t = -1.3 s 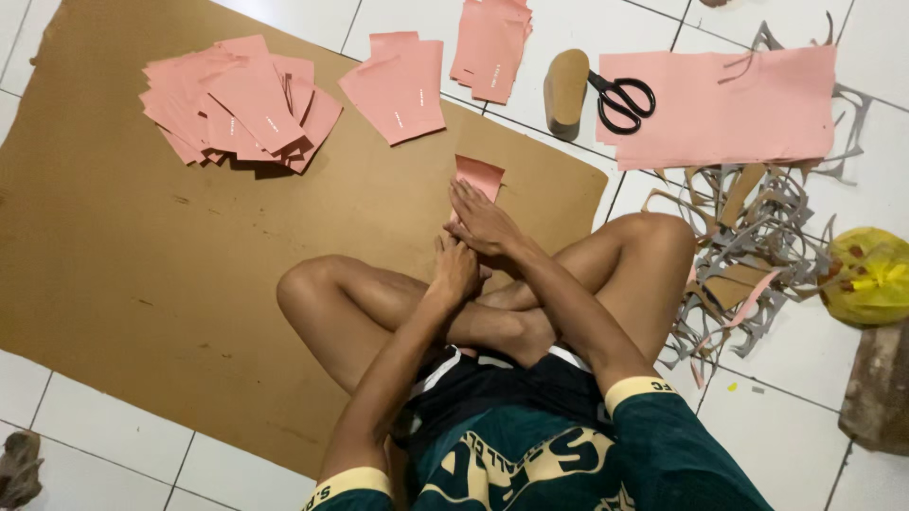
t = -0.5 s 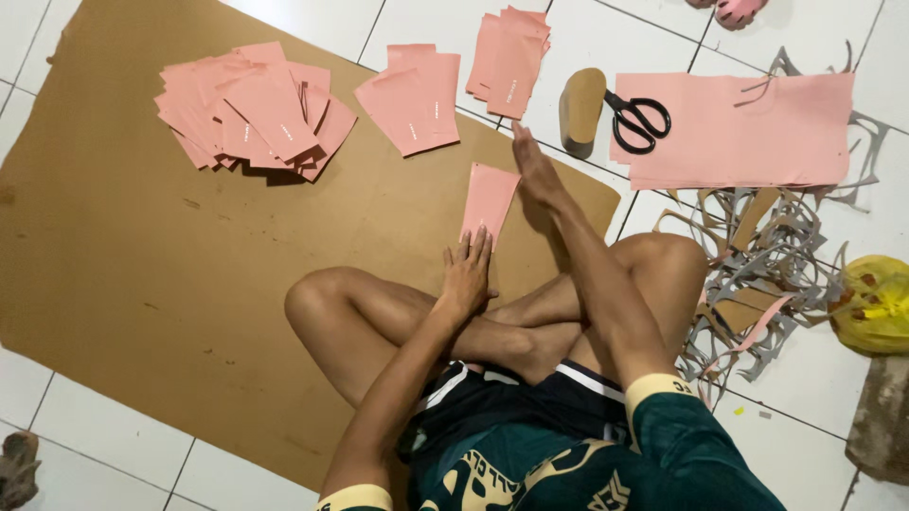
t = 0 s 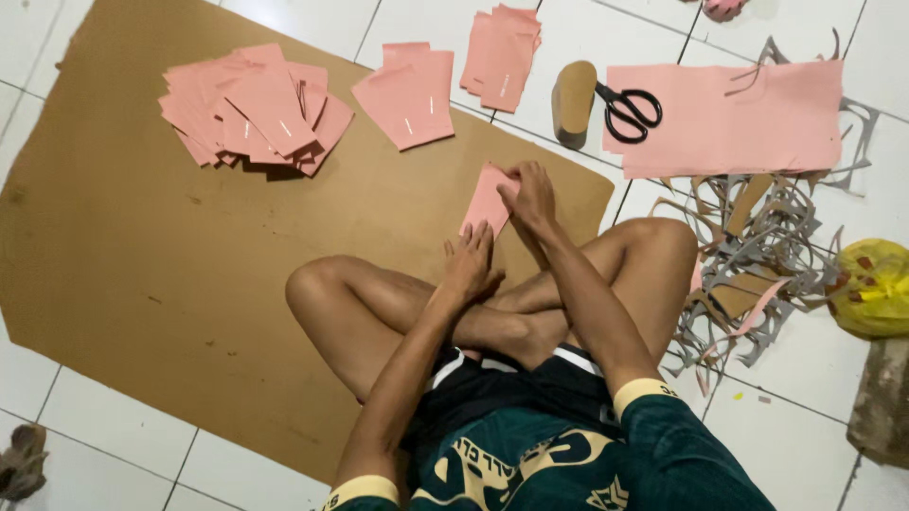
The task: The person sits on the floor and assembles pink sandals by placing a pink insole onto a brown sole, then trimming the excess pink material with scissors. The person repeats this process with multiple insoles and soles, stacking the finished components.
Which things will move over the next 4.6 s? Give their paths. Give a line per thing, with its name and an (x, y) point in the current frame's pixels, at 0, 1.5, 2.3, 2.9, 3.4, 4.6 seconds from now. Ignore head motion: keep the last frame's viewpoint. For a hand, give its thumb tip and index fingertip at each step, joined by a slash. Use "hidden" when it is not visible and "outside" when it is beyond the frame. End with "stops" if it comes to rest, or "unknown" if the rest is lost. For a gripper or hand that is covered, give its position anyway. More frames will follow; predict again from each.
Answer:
pink insole glued on sole: (490, 203) (279, 109) stops
pink insole sheet: (506, 68) (506, 68) (506, 68) (513, 61) (482, 74) (524, 175)
brown sole with grey underside: (574, 95) (574, 95) (578, 105) (582, 110) (487, 107) (584, 173)
left hand: (500, 276)/(486, 224) (387, 179)/(372, 171) (486, 125)/(469, 114) (494, 109)/(485, 107) (479, 105)/(462, 91) (509, 210)/(505, 194)
right hand: (496, 184)/(508, 166) (507, 197)/(508, 190) (558, 139)/(587, 109) (554, 141)/(578, 123) (493, 134)/(502, 109) (540, 183)/(536, 181)

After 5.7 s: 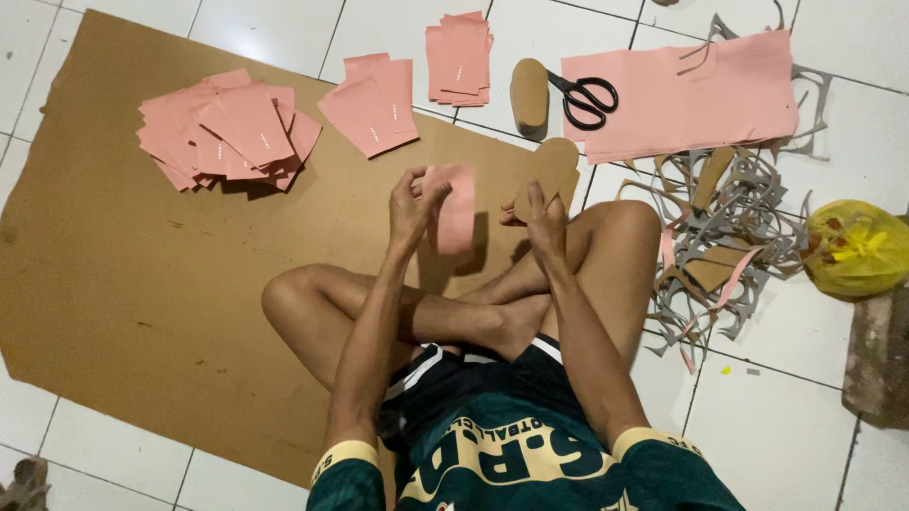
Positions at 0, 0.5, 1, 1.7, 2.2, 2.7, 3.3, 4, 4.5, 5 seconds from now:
pink insole sheet: (450, 207) (434, 204) (434, 204) (434, 204) (450, 186) (460, 188) (464, 176) (452, 186) (466, 198) (457, 184)
brown sole with grey underside: (547, 176) (496, 194) (501, 212) (525, 210) (512, 210) (496, 186) (469, 177) (474, 175) (483, 163) (500, 162)
left hand: (441, 185)/(426, 171) (480, 208)/(483, 199) (488, 224)/(490, 215) (415, 231)/(404, 211) (425, 205)/(421, 181) (432, 215)/(431, 198) (451, 233)/(436, 199) (463, 229)/(436, 193) (438, 206)/(430, 192) (432, 197)/(430, 188)
right hand: (526, 185)/(512, 189) (535, 186)/(547, 159) (558, 186)/(546, 185) (530, 204)/(525, 188) (527, 199)/(524, 195) (513, 178)/(516, 170) (475, 160)/(486, 145) (485, 167)/(487, 159) (500, 158)/(499, 151) (522, 161)/(523, 153)

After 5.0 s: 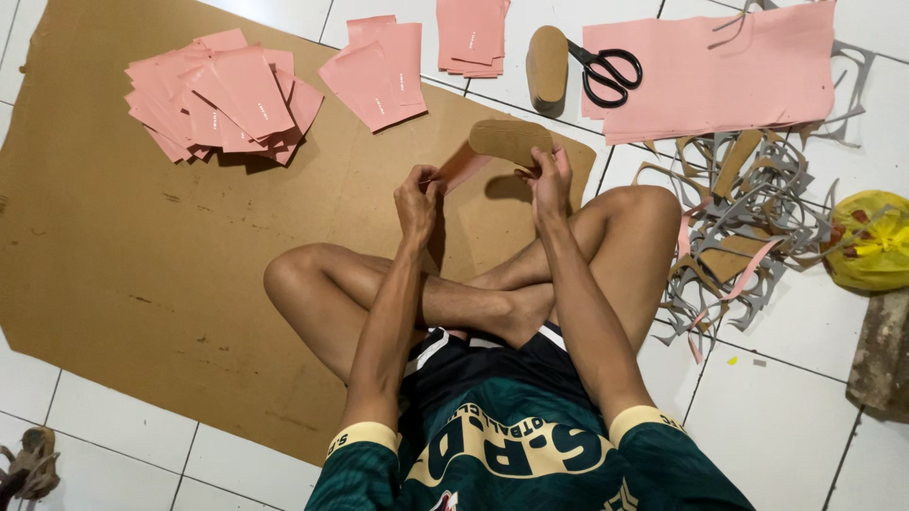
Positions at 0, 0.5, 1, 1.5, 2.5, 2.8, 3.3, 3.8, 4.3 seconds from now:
brown sole with grey underside: (510, 142) (493, 150) (487, 156) (483, 161) stops
left hand: (436, 176)/(435, 166) (446, 200)/(445, 172) (455, 204)/(447, 171) (453, 212)/(445, 170) (454, 212)/(444, 170) (454, 212)/(445, 170) (441, 201)/(444, 169) stops
right hand: (534, 142)/(535, 133) (511, 133)/(526, 115) (503, 145)/(516, 126) (498, 149)/(509, 132) (498, 150)/(509, 135) (498, 151)/(510, 137) (494, 154)/(506, 140) (503, 152)/(514, 145) (503, 157)/(526, 145)

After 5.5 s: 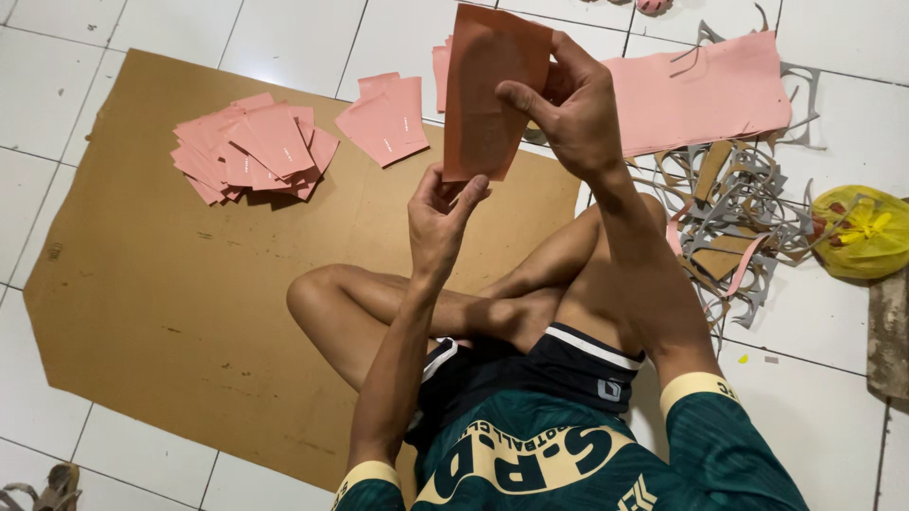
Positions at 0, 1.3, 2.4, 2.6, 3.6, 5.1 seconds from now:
pink insole sheet: (491, 94) (489, 124) (486, 124) (494, 129) (508, 141) (503, 127)
left hand: (479, 178)/(475, 165) (483, 199)/(484, 197) (475, 201)/(478, 189) (481, 206)/(482, 193) (493, 224)/(490, 209) (486, 214)/(488, 214)
right hand: (504, 91)/(511, 42) (515, 68)/(514, 52) (513, 67)/(513, 54) (526, 78)/(524, 66) (534, 95)/(538, 82) (515, 104)/(515, 103)

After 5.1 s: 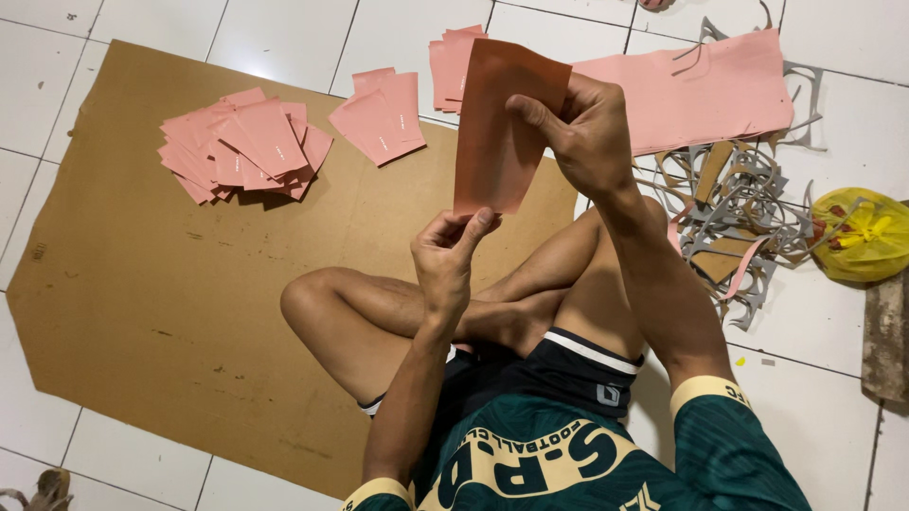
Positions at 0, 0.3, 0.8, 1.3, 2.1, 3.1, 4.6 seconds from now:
pink insole sheet: (503, 126) (501, 126) (501, 128) (499, 132) (485, 152) (487, 140) (489, 147)
left hand: (485, 215)/(487, 215) (483, 218)/(484, 221) (483, 217)/(484, 220) (483, 215)/(483, 210) (468, 207)/(472, 206) (474, 211)/(475, 212) (476, 211)/(478, 210)
right hand: (516, 103)/(516, 102) (514, 105)/(521, 112) (513, 104)/(514, 103) (512, 111)/(514, 107) (515, 108)/(516, 94) (520, 80)/(516, 67) (514, 110)/(525, 72)

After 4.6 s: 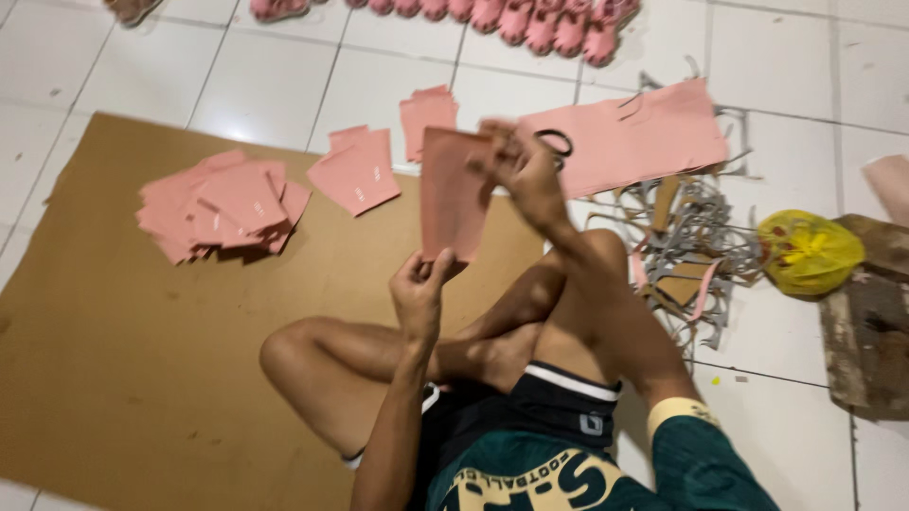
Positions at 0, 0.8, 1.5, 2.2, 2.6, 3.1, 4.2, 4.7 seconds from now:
pink insole sheet: (456, 194) (444, 214) (439, 236) (436, 245) (444, 251) (435, 245) (442, 251) (445, 239)
left hand: (448, 255)/(450, 253) (430, 285)/(404, 266) (457, 289)/(438, 254) (472, 300)/(442, 265) (445, 269)/(443, 243) (434, 273)/(420, 250) (468, 300)/(443, 266) (465, 302)/(444, 268)
right hand: (474, 162)/(482, 128) (465, 231)/(485, 208) (431, 287)/(434, 248) (417, 241)/(422, 206) (513, 199)/(492, 209) (456, 249)/(468, 228) (420, 239)/(432, 201) (430, 274)/(432, 234)

